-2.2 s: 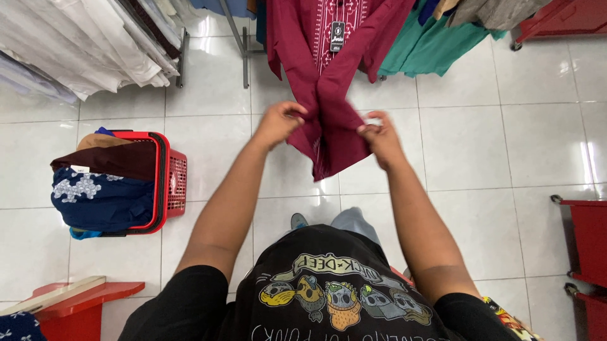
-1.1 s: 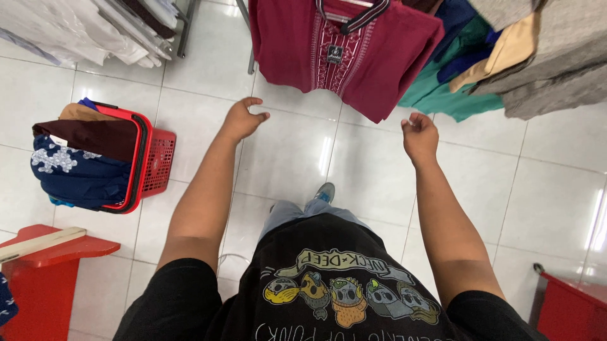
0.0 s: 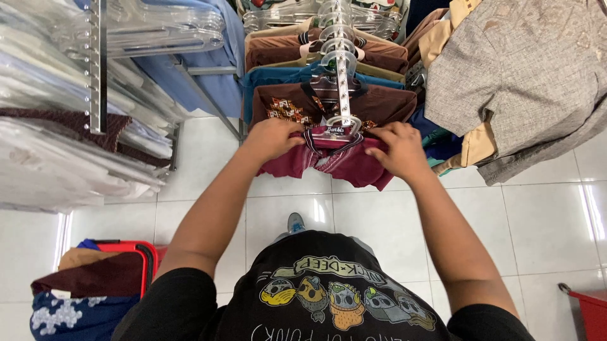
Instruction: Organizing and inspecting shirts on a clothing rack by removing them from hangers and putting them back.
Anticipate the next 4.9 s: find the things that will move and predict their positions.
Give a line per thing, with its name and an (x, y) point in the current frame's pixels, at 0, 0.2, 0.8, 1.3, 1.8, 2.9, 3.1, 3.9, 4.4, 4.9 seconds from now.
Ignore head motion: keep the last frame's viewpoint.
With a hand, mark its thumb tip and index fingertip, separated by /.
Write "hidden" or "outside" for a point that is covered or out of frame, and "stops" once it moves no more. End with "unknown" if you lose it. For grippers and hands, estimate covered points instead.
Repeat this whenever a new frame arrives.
maroon embroidered shirt on a hanger: (330, 159) (327, 161) (329, 167) (332, 164) (344, 166) (339, 236) (326, 229) (323, 219) (339, 179) (334, 160)
left hand: (303, 138)/(303, 130) (282, 138)/(285, 134) (251, 160)/(247, 160) (234, 182)/(213, 161) (319, 147)/(310, 142) (300, 238)/(297, 233) (277, 202)/(281, 189) (292, 201)/(288, 193) (320, 152)/(312, 154) (283, 160)/(273, 150)
right hand: (371, 151)/(371, 132) (390, 148)/(392, 138) (402, 165)/(402, 156) (421, 163)/(430, 153) (392, 134)/(388, 127) (392, 215)/(388, 219) (388, 197)/(376, 190) (367, 192)/(368, 179) (381, 147)/(376, 139) (400, 146)/(400, 137)

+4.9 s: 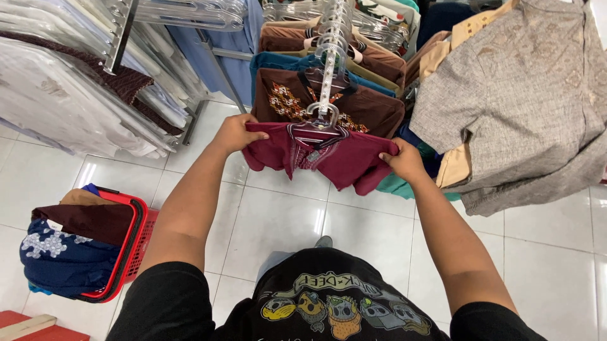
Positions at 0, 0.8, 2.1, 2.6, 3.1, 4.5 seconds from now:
maroon embroidered shirt on a hanger: (319, 155) (314, 167) (325, 183) (321, 175) (321, 163) (310, 157)
left hand: (265, 138)/(259, 128) (216, 179)/(218, 168) (277, 243)/(281, 223) (249, 215)/(246, 209) (284, 203)/(274, 198) (313, 99)/(319, 98)
right hand: (383, 154)/(386, 147) (391, 221)/(395, 223) (366, 247)/(365, 237) (383, 225)/(382, 219) (355, 213)/(354, 202) (336, 119)/(335, 117)

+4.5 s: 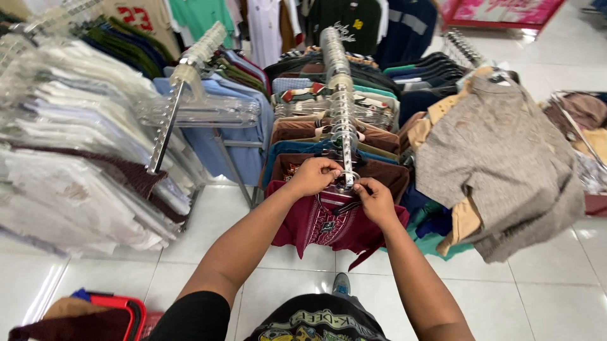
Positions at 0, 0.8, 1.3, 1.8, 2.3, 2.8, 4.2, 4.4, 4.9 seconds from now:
maroon embroidered shirt on a hanger: (330, 223) (333, 204) (341, 198) stops
clear plastic hanger: hidden hidden hidden hidden hidden hidden (415, 205) (362, 208) (350, 193)
left hand: (338, 171)/(342, 169) (331, 130)/(332, 128) (368, 105)/(365, 92) (368, 132)/(357, 113) (366, 138)/(359, 114) (366, 135)/(359, 114) (358, 126)/(363, 115) (347, 145)/(350, 129) (351, 178)/(353, 170)
right hand: (357, 185)/(355, 183) (354, 147)/(354, 145) (371, 137)/(370, 137) (383, 110)/(381, 112) (350, 114)/(353, 104) (349, 103)/(351, 99) (434, 197)/(438, 198) (380, 196)/(381, 195) (361, 187)/(361, 174)

